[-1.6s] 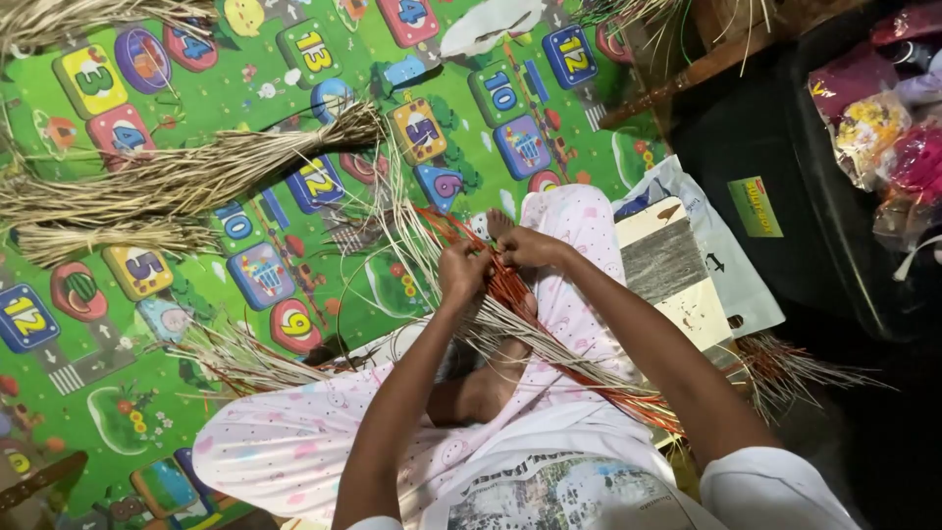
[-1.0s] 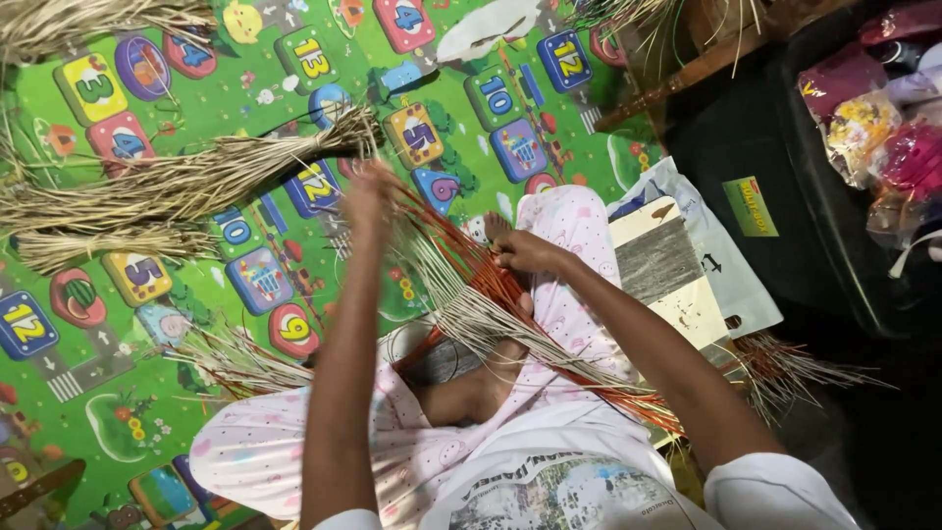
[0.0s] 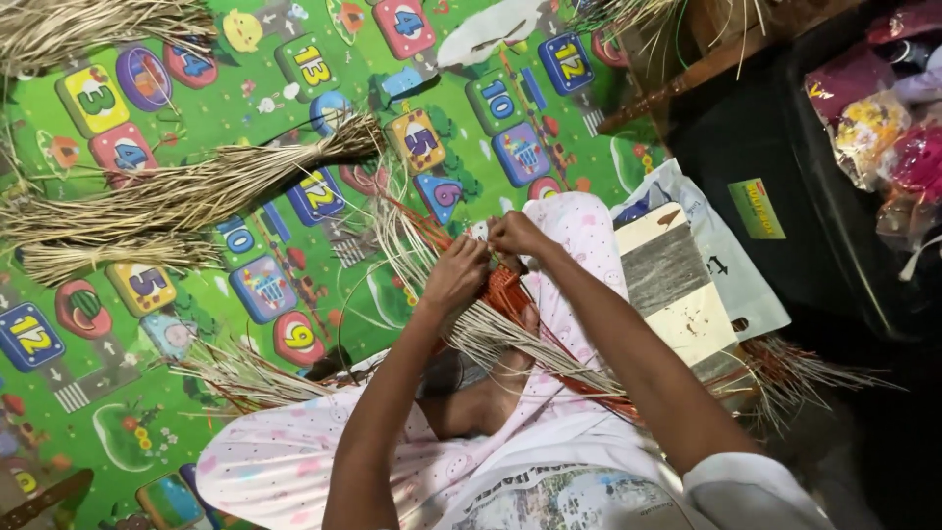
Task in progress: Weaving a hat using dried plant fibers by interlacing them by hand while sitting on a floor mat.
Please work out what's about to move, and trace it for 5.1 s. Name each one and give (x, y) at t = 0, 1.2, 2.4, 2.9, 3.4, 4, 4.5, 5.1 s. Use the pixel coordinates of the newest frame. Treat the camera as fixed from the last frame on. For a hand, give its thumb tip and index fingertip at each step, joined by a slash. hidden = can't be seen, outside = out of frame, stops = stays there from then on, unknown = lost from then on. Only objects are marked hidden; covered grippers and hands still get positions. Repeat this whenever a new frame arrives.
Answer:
partly woven hat of red and cream fibers: (495, 302) (489, 301) (490, 306) (492, 305) (492, 299) (486, 305) (482, 295) (476, 299)
left hand: (485, 266)/(480, 263) (484, 244)/(475, 239) (490, 264)/(484, 262) (491, 249)/(490, 247) (493, 253)/(488, 254) (401, 361)/(397, 365) (320, 347)/(318, 350) (438, 337)/(432, 342)
right hand: (492, 250)/(493, 251) (495, 278)/(489, 273) (494, 282)/(496, 272) (562, 158)/(554, 150) (501, 259)/(494, 252) (482, 264)/(481, 253) (428, 309)/(424, 309) (435, 315)/(448, 303)

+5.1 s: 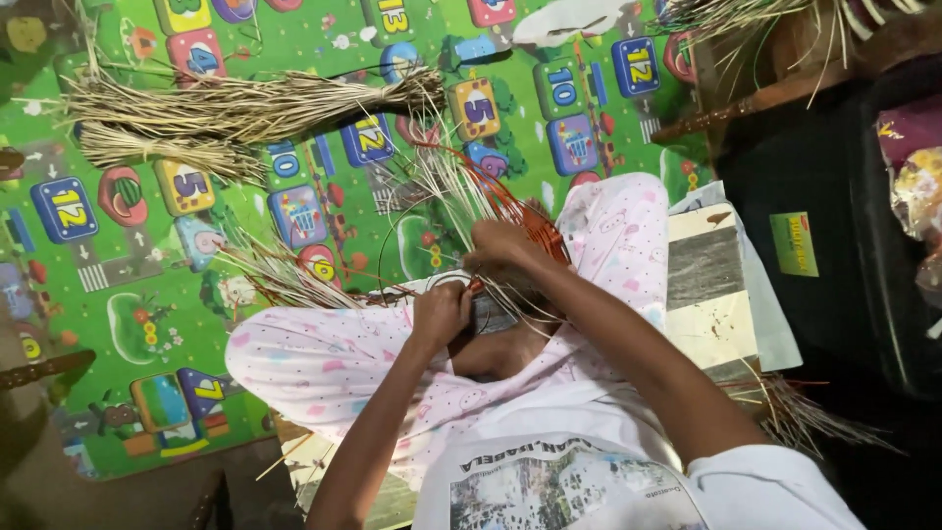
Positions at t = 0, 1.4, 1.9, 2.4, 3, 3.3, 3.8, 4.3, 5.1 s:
left hand: (466, 295)/(458, 299) (432, 334)/(429, 325) (319, 234)/(312, 243) (357, 467)/(347, 474) (458, 225)/(463, 234) (414, 252)/(423, 270) (463, 289)/(464, 287) (472, 294)/(471, 286) (473, 282)/(468, 274)
right hand: (468, 273)/(482, 267) (471, 280)/(480, 282) (473, 288)/(478, 282) (479, 286)/(478, 283) (540, 239)/(532, 203) (519, 275)/(508, 240) (551, 129)/(511, 127) (464, 265)/(475, 266) (471, 256)/(470, 245)

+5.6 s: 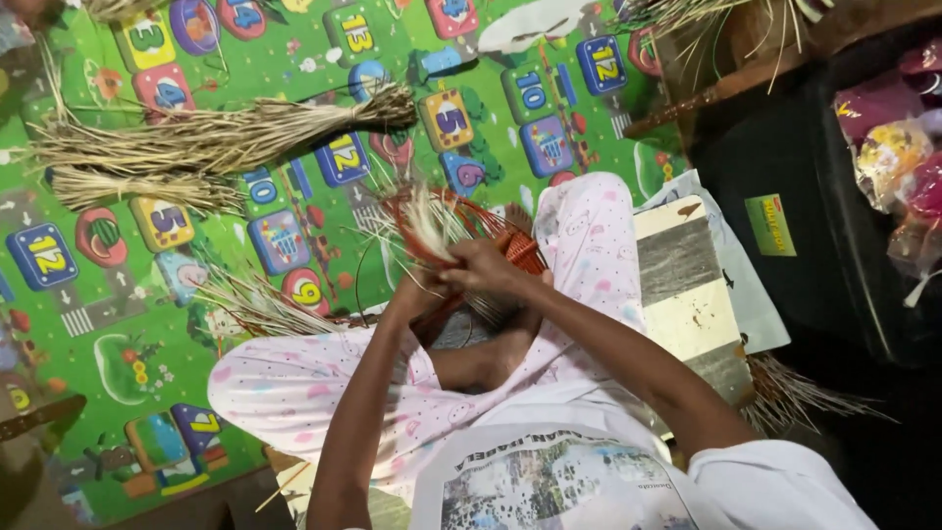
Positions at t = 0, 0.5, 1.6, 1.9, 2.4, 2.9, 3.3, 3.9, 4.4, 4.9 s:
left hand: (460, 291)/(461, 289) (451, 294)/(452, 283) (449, 297)/(447, 287) (470, 302)/(460, 289) (455, 287)/(452, 275) (455, 290)/(452, 284) (444, 282)/(444, 273) (457, 281)/(457, 281) (463, 282)/(459, 273) (468, 283)/(462, 272)
right hand: (450, 277)/(455, 267) (465, 292)/(465, 285) (461, 293)/(466, 289) (448, 276)/(451, 268) (456, 271)/(459, 261) (460, 273)/(464, 267) (486, 279)/(477, 272) (459, 261)/(462, 254) (472, 264)/(469, 257) (464, 262)/(470, 256)

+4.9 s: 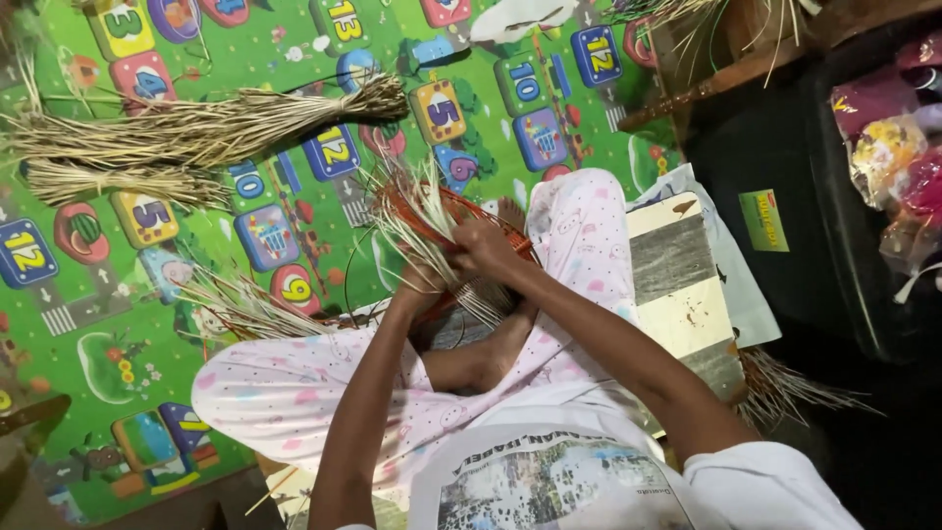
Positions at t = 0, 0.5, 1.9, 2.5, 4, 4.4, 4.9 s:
left hand: (462, 276)/(456, 265) (459, 266)/(458, 259) (456, 278)/(455, 261) (468, 266)/(460, 253) (475, 264)/(469, 255) stops
right hand: (458, 255)/(463, 249) (447, 249)/(455, 242) (482, 273)/(486, 270) (478, 263)/(477, 258) (476, 264)/(488, 256) (456, 241)/(469, 233) (484, 252)/(478, 240)

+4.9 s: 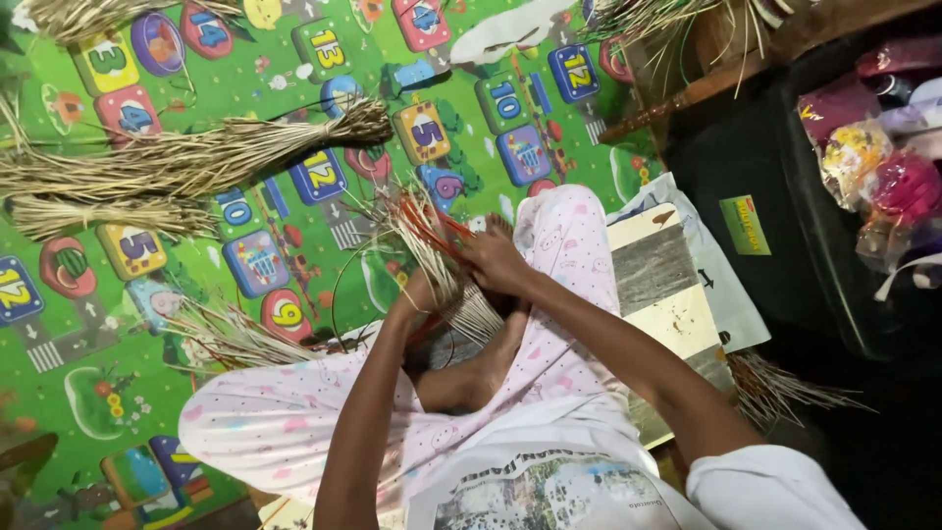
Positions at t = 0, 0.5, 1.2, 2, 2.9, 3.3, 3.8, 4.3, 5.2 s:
left hand: (462, 283)/(460, 271) (466, 280)/(469, 270) (465, 272)/(460, 269) (466, 280)/(464, 267) (464, 265)/(462, 263) (465, 264)/(462, 253) (471, 255)/(470, 251) (468, 255)/(459, 260) (471, 256)/(476, 263)
right hand: (472, 264)/(466, 253) (471, 258)/(474, 246) (462, 258)/(470, 249) (482, 264)/(481, 257) (472, 269)/(473, 259) (469, 248)/(473, 243) (460, 247)/(466, 235) (476, 251)/(477, 244) (473, 246)/(479, 241)

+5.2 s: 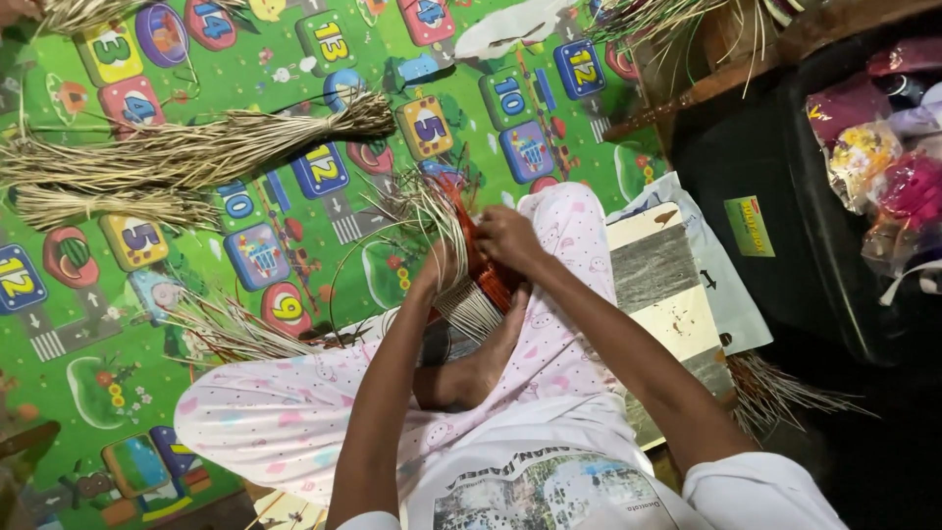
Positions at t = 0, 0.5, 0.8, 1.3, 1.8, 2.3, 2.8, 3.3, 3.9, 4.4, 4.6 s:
left hand: (475, 253)/(481, 260) (466, 247)/(480, 251) (452, 249)/(470, 254) (479, 260)/(475, 250) (480, 252)/(486, 254) (472, 253)/(478, 252) (488, 258)/(487, 260) (481, 247)/(486, 248) (487, 260)/(486, 259) (462, 239)/(467, 242) (429, 219)/(442, 217)
right hand: (478, 244)/(483, 238) (481, 256)/(482, 252) (470, 235)/(471, 226) (486, 263)/(492, 251) (494, 266)/(501, 259) (483, 242)/(491, 236) (494, 266)/(496, 257) (487, 243)/(493, 240) (491, 241)/(490, 243) (492, 248)/(494, 232) (446, 287)/(470, 225)

